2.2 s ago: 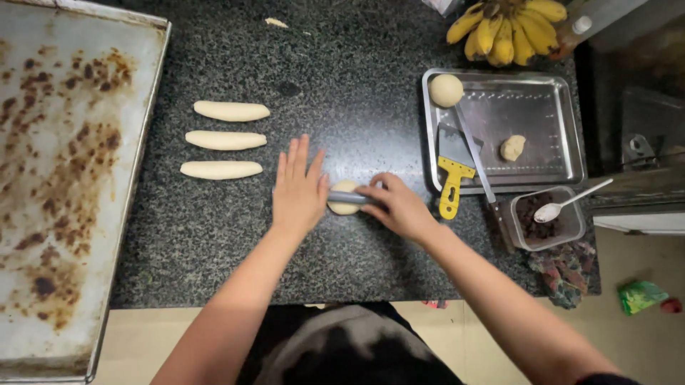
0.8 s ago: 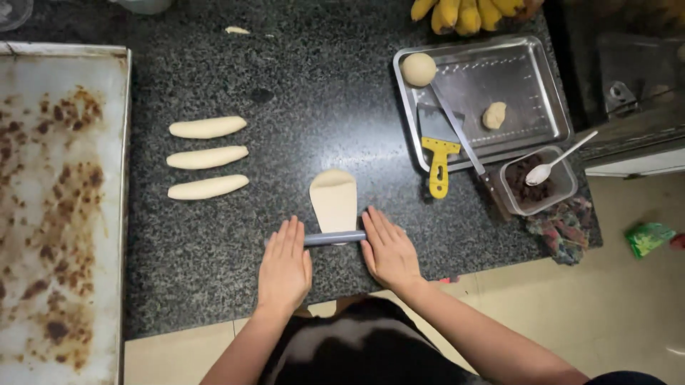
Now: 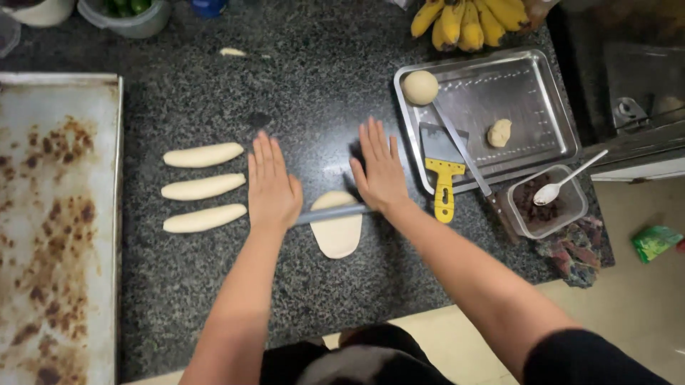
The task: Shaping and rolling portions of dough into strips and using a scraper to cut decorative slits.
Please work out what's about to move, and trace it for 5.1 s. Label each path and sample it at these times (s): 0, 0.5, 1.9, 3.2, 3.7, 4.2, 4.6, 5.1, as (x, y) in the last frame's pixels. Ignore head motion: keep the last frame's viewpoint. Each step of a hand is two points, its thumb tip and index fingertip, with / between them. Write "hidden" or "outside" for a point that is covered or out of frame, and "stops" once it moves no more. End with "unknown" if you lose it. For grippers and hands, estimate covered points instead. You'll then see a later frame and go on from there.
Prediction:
gray rolling pin: (331, 214) (342, 263) (481, 143) stops
left hand: (291, 177)/(273, 141) (308, 266)/(298, 239) (328, 229)/(328, 201) (327, 243)/(329, 216) (333, 253)/(334, 227) (332, 254)/(334, 222) (338, 261)/(340, 230) (342, 269)/(346, 239)
right hand: (352, 161)/(361, 126) (367, 263)/(373, 231) (349, 228)/(335, 204) (356, 231)/(338, 218) (347, 254)/(337, 230) (354, 251)/(342, 222) (354, 254)/(344, 232) (357, 263)/(348, 234)

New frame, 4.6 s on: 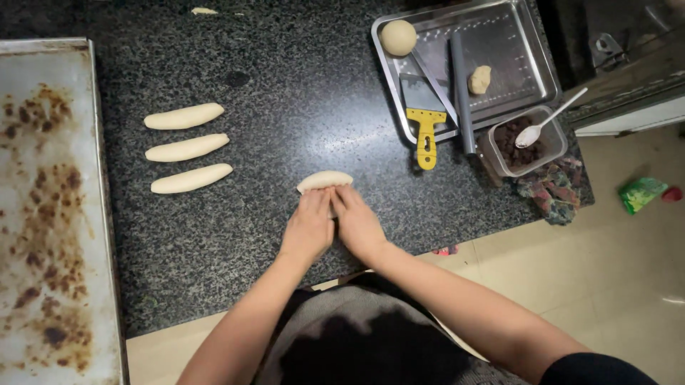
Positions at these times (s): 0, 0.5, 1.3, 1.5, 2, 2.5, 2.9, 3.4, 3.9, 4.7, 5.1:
pale dough portion: (324, 182) (329, 186) (332, 196) (334, 199) (333, 204) (337, 213) (324, 213) (309, 213) (312, 225) (330, 246) (335, 227)
left hand: (326, 221)/(327, 191) (330, 226)/(332, 197) (327, 237)/(332, 208) (327, 242)/(333, 212) (325, 243)/(332, 216) (330, 205)/(334, 190) (333, 204)/(320, 172) (327, 216)/(320, 188) (327, 244)/(320, 206) (309, 263)/(314, 226) (340, 240)/(326, 221)
right hand: (341, 213)/(331, 192) (344, 220)/(334, 192) (344, 239)/(334, 206) (341, 239)/(334, 212) (345, 243)/(335, 215) (348, 203)/(337, 191) (328, 197)/(334, 170) (321, 218)/(322, 192) (322, 240)/(323, 210) (352, 250)/(349, 231) (351, 202)/(345, 196)

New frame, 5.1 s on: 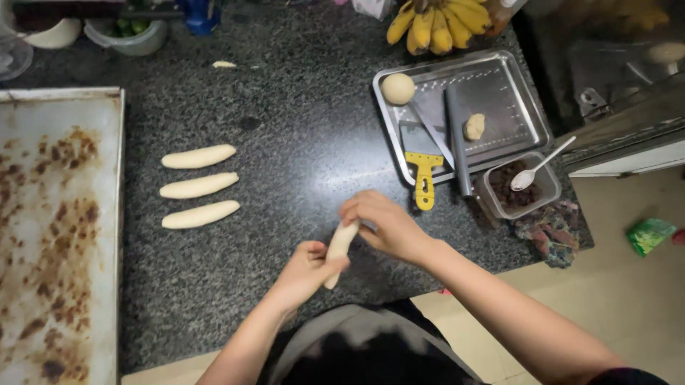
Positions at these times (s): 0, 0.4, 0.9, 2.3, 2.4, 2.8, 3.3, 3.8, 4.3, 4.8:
pale dough portion: (339, 250) (353, 219) (326, 203) (296, 204) (296, 204) (296, 204) (296, 204) (309, 203) stops
yellow-handled metal scraper: (424, 163) (424, 163) (422, 157) (386, 203) (396, 208) (394, 219) (405, 215) (350, 240) (341, 241) (363, 242)
left hand: (343, 266)/(330, 249) (342, 233)/(352, 234) (325, 217)/(325, 204) (304, 231)/(305, 228) (304, 217)/(308, 219) (323, 209)/(322, 205) (262, 203)/(279, 229) (309, 217)/(320, 223) (303, 217)/(322, 226) (332, 249)/(312, 227)
right hand: (354, 229)/(348, 222) (365, 203)/(354, 185) (449, 190)/(414, 167) (352, 203)/(372, 196) (374, 211)/(382, 182) (377, 225)/(381, 193) (386, 216)/(395, 179) (342, 240)/(328, 223) (336, 247)/(324, 226) (356, 242)/(340, 223)

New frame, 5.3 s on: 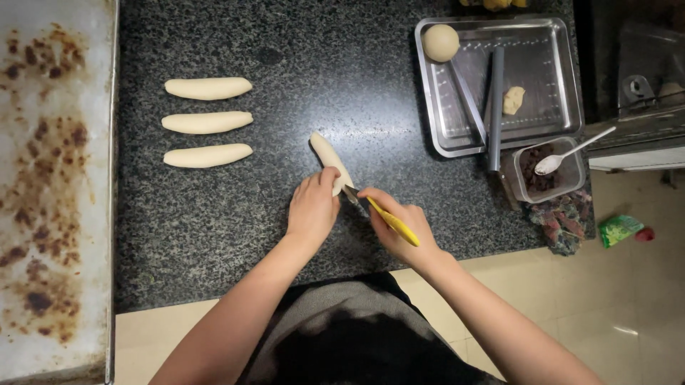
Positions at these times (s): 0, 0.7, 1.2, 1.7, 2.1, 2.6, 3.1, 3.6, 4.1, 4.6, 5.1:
pale dough portion: (333, 165) (331, 165) (331, 166) (337, 178) (329, 187) (333, 166) (328, 165) (331, 162) (329, 163) (329, 164) (335, 164)
yellow-handled metal scraper: (379, 212) (394, 219) (379, 204) (423, 210) (442, 217) (426, 216) (397, 203) (379, 196) (390, 199) (371, 199) (386, 207)
left hand: (334, 199)/(335, 178) (323, 192)/(348, 177) (321, 201)/(347, 174) (328, 164)/(343, 157) (323, 203)/(315, 184) (347, 190)/(323, 181) (352, 189)/(323, 181) (348, 185)/(326, 183) (347, 189)/(322, 181) (343, 190)/(324, 182) (346, 191)/(335, 188)
right hand: (372, 212)/(359, 194) (382, 224)/(371, 200) (371, 206)/(356, 189) (413, 215)/(400, 190) (430, 219)/(425, 197) (411, 219)/(406, 196) (389, 203)/(376, 189) (375, 200)/(358, 183) (381, 205)/(365, 184) (367, 204)/(350, 187) (374, 209)/(363, 189)

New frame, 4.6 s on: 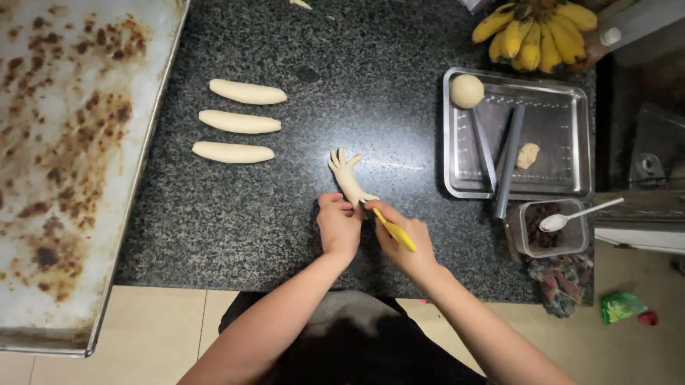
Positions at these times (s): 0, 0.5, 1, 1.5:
yellow-handled metal scraper: (383, 221) (397, 231) (394, 232) (421, 213)
right hand: (378, 226)/(365, 206) (385, 232)/(378, 210) (379, 237)/(376, 212) (416, 218)/(403, 188)

